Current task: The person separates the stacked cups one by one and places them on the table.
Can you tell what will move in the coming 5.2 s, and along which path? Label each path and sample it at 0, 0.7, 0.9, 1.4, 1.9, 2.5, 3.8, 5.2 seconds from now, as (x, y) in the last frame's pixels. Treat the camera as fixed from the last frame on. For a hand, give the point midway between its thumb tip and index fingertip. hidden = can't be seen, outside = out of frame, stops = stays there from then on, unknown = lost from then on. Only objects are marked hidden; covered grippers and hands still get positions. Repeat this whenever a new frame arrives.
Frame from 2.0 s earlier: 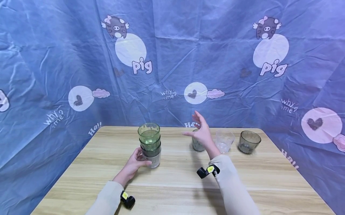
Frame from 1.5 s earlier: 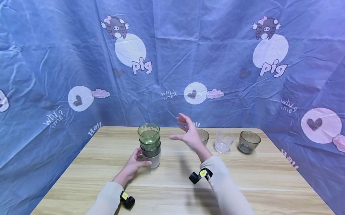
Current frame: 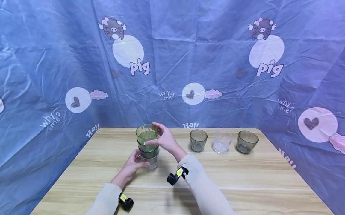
green glass cup: (147, 136) (147, 136) (147, 133) (148, 132) (149, 129) (156, 122) (175, 127) (172, 142)
right hand: (151, 134) (151, 133) (151, 131) (151, 130) (153, 126) (161, 119) (180, 125) (177, 140)

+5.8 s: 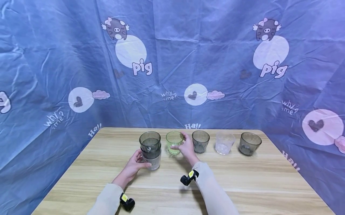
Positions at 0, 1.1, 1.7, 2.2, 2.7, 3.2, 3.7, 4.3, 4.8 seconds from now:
right hand: (179, 140) (179, 129) (164, 134) (156, 141) (154, 143) stops

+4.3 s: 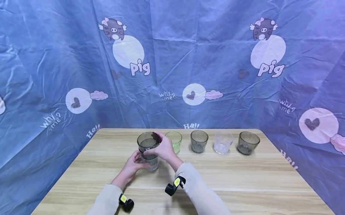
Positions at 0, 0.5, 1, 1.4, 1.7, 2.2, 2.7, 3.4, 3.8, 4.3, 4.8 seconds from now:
smoky gray glass cup: (148, 143) (149, 143) (150, 140) (150, 137) (153, 134) (162, 132) (175, 135) (196, 143) (208, 148) (223, 153) (242, 157)
right hand: (150, 143) (151, 142) (153, 138) (154, 136) (156, 133) (166, 131) (179, 133) (200, 141) (213, 147) (228, 153) (247, 156)

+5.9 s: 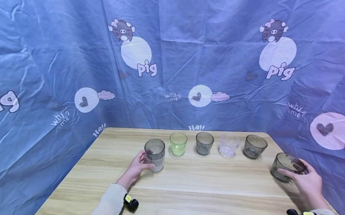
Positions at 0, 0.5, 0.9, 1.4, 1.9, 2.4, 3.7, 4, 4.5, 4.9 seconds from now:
right hand: (294, 163) (294, 164) (297, 164) (305, 159) (285, 146) (253, 144) (183, 153) (173, 152) (165, 150) (160, 148)

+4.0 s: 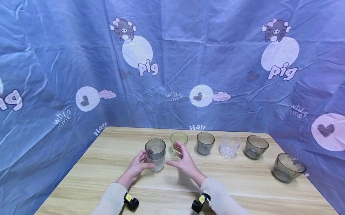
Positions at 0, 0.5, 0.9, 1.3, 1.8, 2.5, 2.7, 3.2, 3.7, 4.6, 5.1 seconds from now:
smoky gray glass cup: (155, 151) (155, 151) (156, 151) (155, 151) (156, 151) (156, 149) (156, 149) (157, 147) (158, 144) (172, 146) (184, 152)
right hand: (174, 152) (166, 149) (160, 147) (159, 149) (159, 149) (160, 148) (159, 148) (160, 146) (162, 142) (176, 144) (189, 151)

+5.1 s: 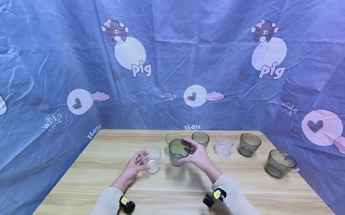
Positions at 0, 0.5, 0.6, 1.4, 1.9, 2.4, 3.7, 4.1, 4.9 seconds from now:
smoky gray glass cup: (180, 152) (197, 156) (200, 156) (233, 156) (247, 159) stops
clear glass cup: (151, 160) (151, 160) (151, 160) (151, 160) (151, 160) (151, 160) (166, 157) (179, 156) (206, 160)
left hand: (150, 161) (150, 161) (150, 161) (150, 161) (150, 161) (150, 161) (164, 157) (179, 156) (206, 160)
right hand: (184, 151) (201, 155) (205, 156) (240, 155) (255, 158) (259, 159) (267, 152) (263, 153) (246, 160)

